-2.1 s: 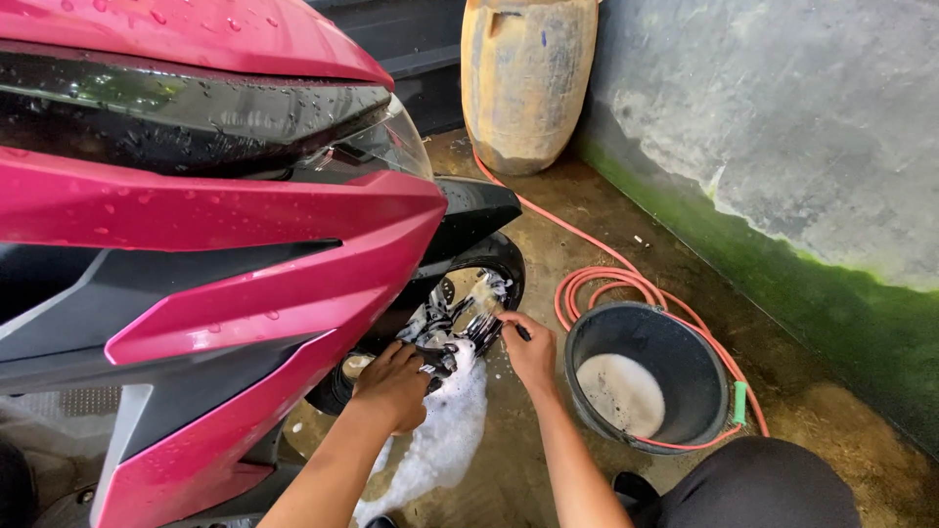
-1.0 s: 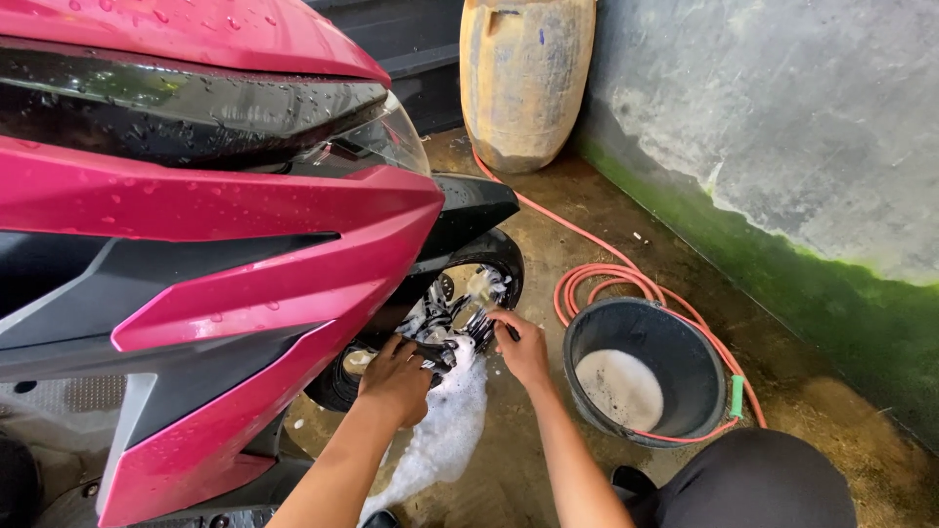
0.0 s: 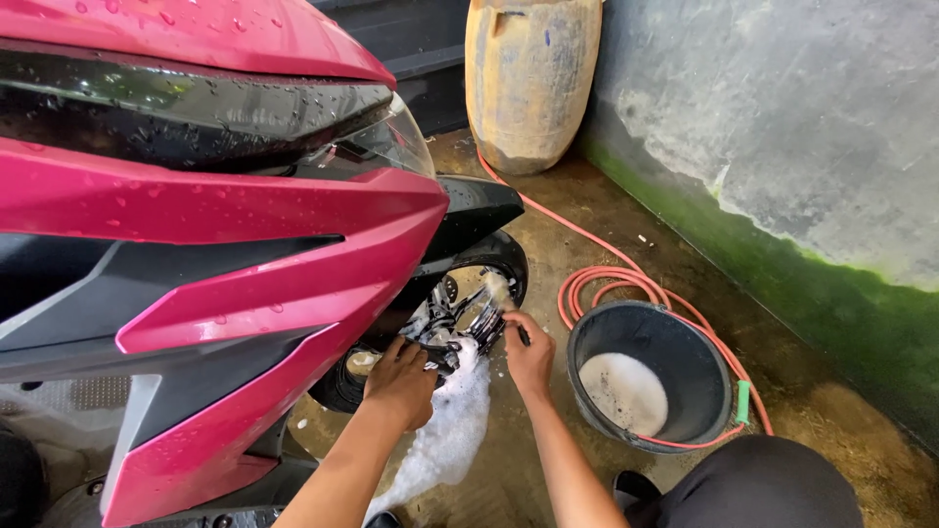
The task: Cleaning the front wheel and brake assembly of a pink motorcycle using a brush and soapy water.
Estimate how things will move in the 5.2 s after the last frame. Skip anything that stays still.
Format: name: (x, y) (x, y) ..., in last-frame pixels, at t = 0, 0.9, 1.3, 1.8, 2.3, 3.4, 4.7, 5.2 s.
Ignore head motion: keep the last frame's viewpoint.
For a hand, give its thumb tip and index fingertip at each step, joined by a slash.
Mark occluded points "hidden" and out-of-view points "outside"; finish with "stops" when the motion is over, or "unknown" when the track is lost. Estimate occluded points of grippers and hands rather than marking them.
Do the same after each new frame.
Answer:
small cleaning brush with black handle: (511, 309) (503, 311) (507, 307) (503, 310) (501, 319) (494, 324) (507, 307) (502, 308)
right hand: (513, 330)/(504, 319) (507, 331)/(495, 322) (507, 328)/(494, 317) (506, 327)/(497, 317) (501, 331)/(493, 323) (491, 336)/(483, 329) (511, 327)/(499, 316) (508, 328)/(497, 317)

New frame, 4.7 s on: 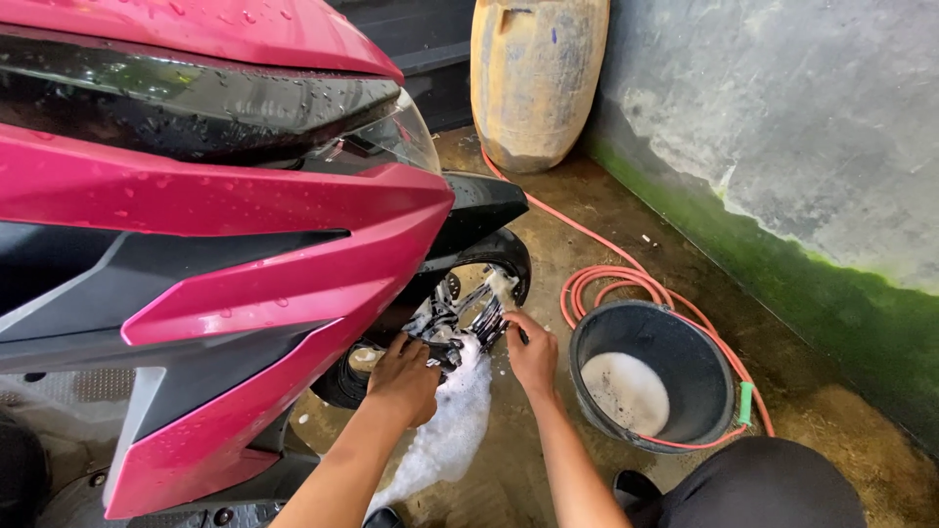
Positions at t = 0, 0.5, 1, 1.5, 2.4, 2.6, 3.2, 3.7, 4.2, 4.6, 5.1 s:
small cleaning brush with black handle: (509, 307) (504, 307) (512, 306) (513, 308) (492, 330) (490, 331) (492, 326) (487, 335) (492, 327) stops
right hand: (512, 327)/(501, 315) (510, 327)/(499, 316) (512, 327)/(502, 312) (518, 325)/(510, 308) (495, 339)/(488, 330) (491, 338)/(483, 329) (502, 335)/(498, 326) (499, 342)/(494, 332) stops

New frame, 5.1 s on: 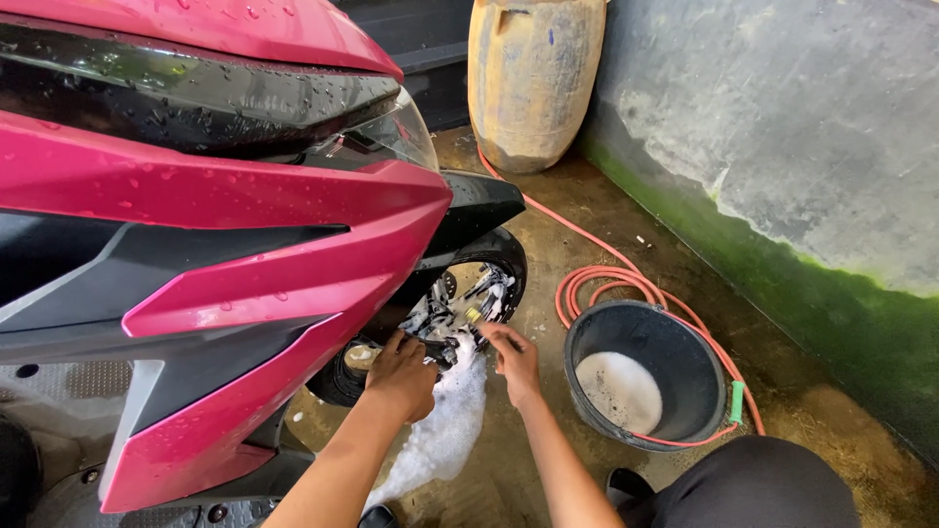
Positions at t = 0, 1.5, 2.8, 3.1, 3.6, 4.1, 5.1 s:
small cleaning brush with black handle: (486, 324) (507, 306) (503, 305) (499, 309) (499, 310) (503, 309) (486, 321)
right hand: (492, 334)/(486, 328) (513, 326)/(500, 309) (503, 328)/(492, 315) (502, 328)/(493, 318) (504, 328)/(496, 320) (503, 327)/(495, 317) (490, 335)/(480, 328)

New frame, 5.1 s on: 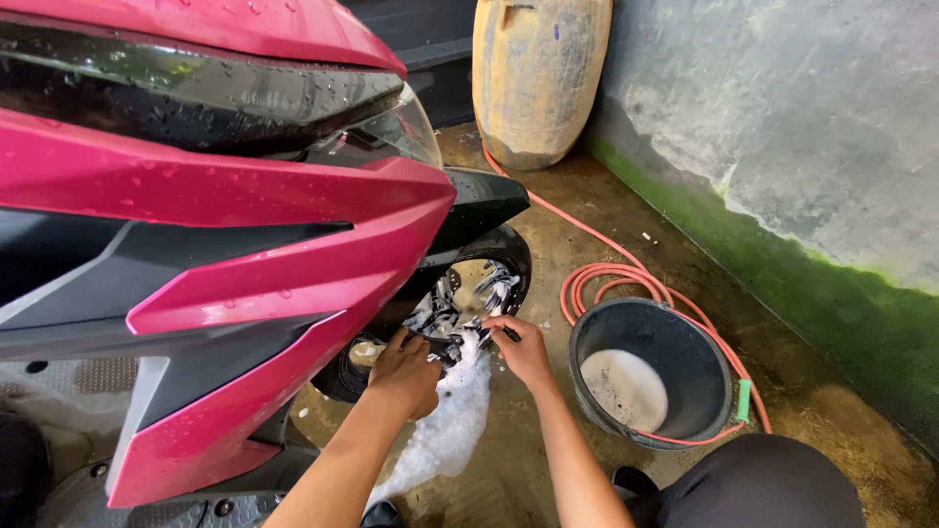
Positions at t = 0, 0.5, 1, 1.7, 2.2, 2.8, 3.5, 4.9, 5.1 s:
small cleaning brush with black handle: (490, 318) (489, 320) (491, 318) (489, 317) (492, 315) (506, 308) (510, 304) (494, 319) (497, 316)
right hand: (494, 332)/(485, 326) (495, 334)/(485, 327) (495, 328)/(486, 319) (494, 330)/(485, 319) (494, 328)/(487, 316) (509, 328)/(499, 317) (510, 325)/(500, 314) (498, 330)/(490, 320) (500, 329)/(490, 317)

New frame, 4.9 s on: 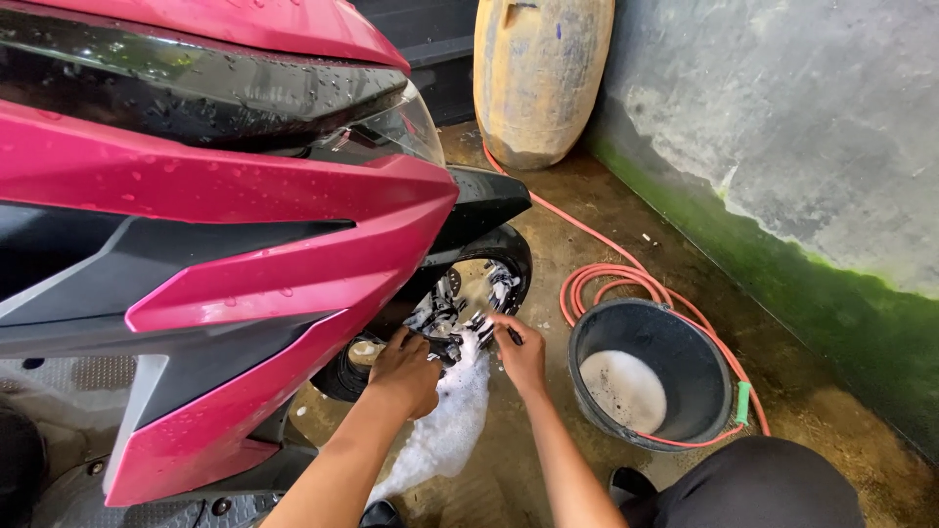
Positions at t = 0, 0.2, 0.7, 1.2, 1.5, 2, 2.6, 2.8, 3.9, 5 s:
small cleaning brush with black handle: (494, 318) (497, 316) (483, 331) (486, 332) (501, 320) (506, 309) (516, 303) (508, 310) (489, 318) (486, 319)
right hand: (499, 330)/(490, 320) (500, 329)/(491, 317) (487, 342)/(478, 333) (488, 339)/(480, 330) (502, 328)/(496, 319) (511, 325)/(507, 317) (515, 323)/(507, 308) (513, 326)/(505, 314) (493, 331)/(485, 324) (490, 328)/(484, 319)

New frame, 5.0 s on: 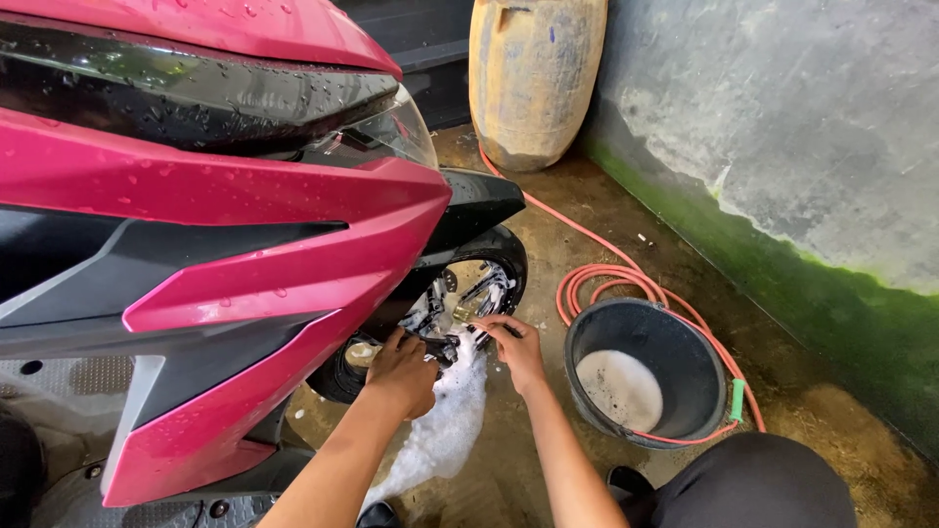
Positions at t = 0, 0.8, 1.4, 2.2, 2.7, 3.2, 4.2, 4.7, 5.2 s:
right hand: (486, 328)/(481, 319) (479, 329)/(474, 320) (484, 330)/(474, 320) (479, 342)/(470, 334) (484, 333)/(472, 325) (480, 336)/(471, 324) (476, 341)/(470, 331) (484, 333)/(480, 326) (493, 332)/(489, 326)

